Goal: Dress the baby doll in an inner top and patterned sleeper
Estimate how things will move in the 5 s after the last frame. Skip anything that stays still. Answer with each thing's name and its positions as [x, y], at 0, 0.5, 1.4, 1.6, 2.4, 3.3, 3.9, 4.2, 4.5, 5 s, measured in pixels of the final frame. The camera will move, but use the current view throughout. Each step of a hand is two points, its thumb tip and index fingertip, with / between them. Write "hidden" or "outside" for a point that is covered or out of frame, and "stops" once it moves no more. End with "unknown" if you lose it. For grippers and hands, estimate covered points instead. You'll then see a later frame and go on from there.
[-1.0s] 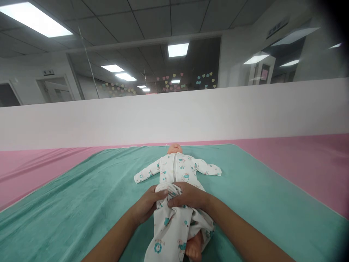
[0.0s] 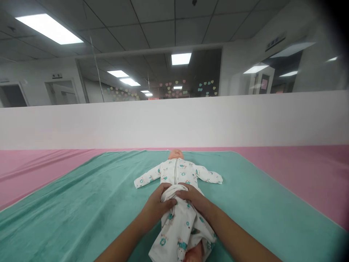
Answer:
left hand: [174, 199]/[174, 190] [170, 191]/[173, 191] [169, 191]/[173, 189] [169, 190]/[173, 189] [169, 190]/[173, 190] [168, 191]/[171, 194] [168, 191]/[171, 194] [168, 191]/[171, 194] [168, 196]/[173, 191] [170, 198]/[173, 190]
right hand: [177, 194]/[173, 191] [179, 213]/[171, 203] [174, 210]/[167, 200] [174, 211]/[167, 200] [173, 213]/[168, 203] [172, 215]/[167, 204] [172, 215]/[167, 204] [171, 215]/[167, 205] [170, 210]/[167, 205] [169, 200]/[167, 199]

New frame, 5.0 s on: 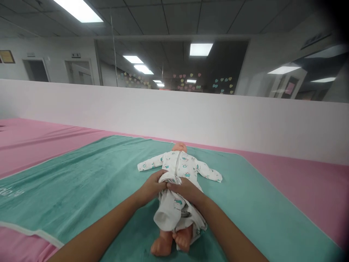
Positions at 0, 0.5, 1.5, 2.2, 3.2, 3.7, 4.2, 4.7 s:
white patterned baby pants: [176, 205] [178, 204] [176, 204] [177, 207] [178, 208] [183, 220] [173, 228] [160, 239]
baby doll: [178, 177] [178, 177] [178, 177] [178, 177] [178, 177] [178, 177] [178, 184] [177, 185]
left hand: [170, 184]/[173, 178] [169, 182]/[174, 176] [168, 184]/[172, 177] [171, 193]/[174, 183] [169, 193]/[169, 184] [170, 206]/[178, 179] [169, 230]/[162, 223] [161, 243]/[161, 243]
right hand: [169, 185]/[166, 185] [176, 180]/[170, 176] [176, 189]/[170, 180] unknown

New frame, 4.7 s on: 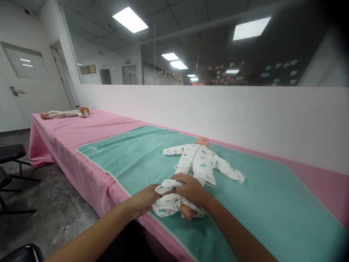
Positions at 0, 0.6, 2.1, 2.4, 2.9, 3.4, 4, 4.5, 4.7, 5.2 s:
white patterned baby pants: [172, 200] [181, 194] [186, 199] stops
left hand: [171, 197]/[171, 199] [173, 184]/[169, 179] [199, 143]/[199, 144] [199, 142]/[199, 144] [200, 143]/[199, 144] [201, 141]/[199, 144] [198, 146]/[199, 141] [199, 144]/[199, 141] [199, 144]/[199, 141] [196, 147]/[196, 148]
right hand: [176, 189]/[171, 184] [183, 185]/[179, 177] [203, 142]/[203, 145] [202, 141]/[202, 144] [202, 142]/[202, 145] [200, 144]/[202, 144] [200, 146]/[202, 143] [201, 144]/[202, 143] [201, 145]/[202, 143] [195, 152]/[199, 151]

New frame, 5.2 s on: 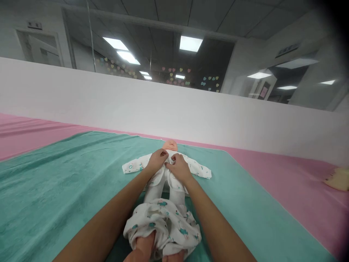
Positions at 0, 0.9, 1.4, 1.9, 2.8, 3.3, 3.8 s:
left hand: [167, 155]/[168, 157] [171, 157]/[169, 159] [169, 159]/[168, 160] [170, 159]/[168, 160] [165, 157]/[165, 155] [159, 207]/[158, 206] [163, 200]/[166, 181]
right hand: [168, 162]/[172, 160] [173, 159]/[172, 159] [173, 159]/[172, 159] [172, 159]/[171, 161] [178, 160]/[178, 156] [168, 216]/[168, 218] [164, 193]/[164, 195]

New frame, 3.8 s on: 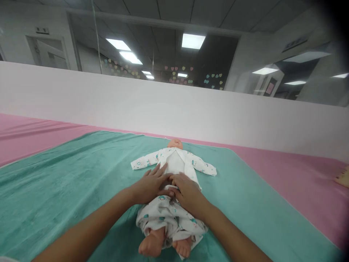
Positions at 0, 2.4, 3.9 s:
white patterned baby pants: [170, 215] [170, 192] [170, 191]
left hand: [172, 194]/[173, 176] [166, 162]/[164, 156] [172, 154]/[170, 153]
right hand: [173, 187]/[172, 189] [191, 162]/[186, 161] [184, 155]/[186, 158]

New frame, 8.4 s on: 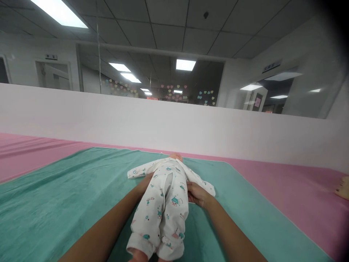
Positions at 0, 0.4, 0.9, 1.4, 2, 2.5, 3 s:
white patterned baby pants: [162, 207] [164, 209] [166, 206] [168, 210] [168, 202] [167, 207] [166, 206]
left hand: [164, 178]/[167, 176] [165, 177]/[167, 174] [161, 173]/[159, 177] [162, 170]/[156, 178] [165, 163]/[163, 168] [159, 165]/[157, 169] [155, 166]/[152, 170]
right hand: [182, 189]/[181, 190] [184, 187]/[183, 188] [186, 178]/[188, 184] [187, 173]/[185, 175] [180, 166]/[181, 170] [185, 173]/[185, 177] unknown

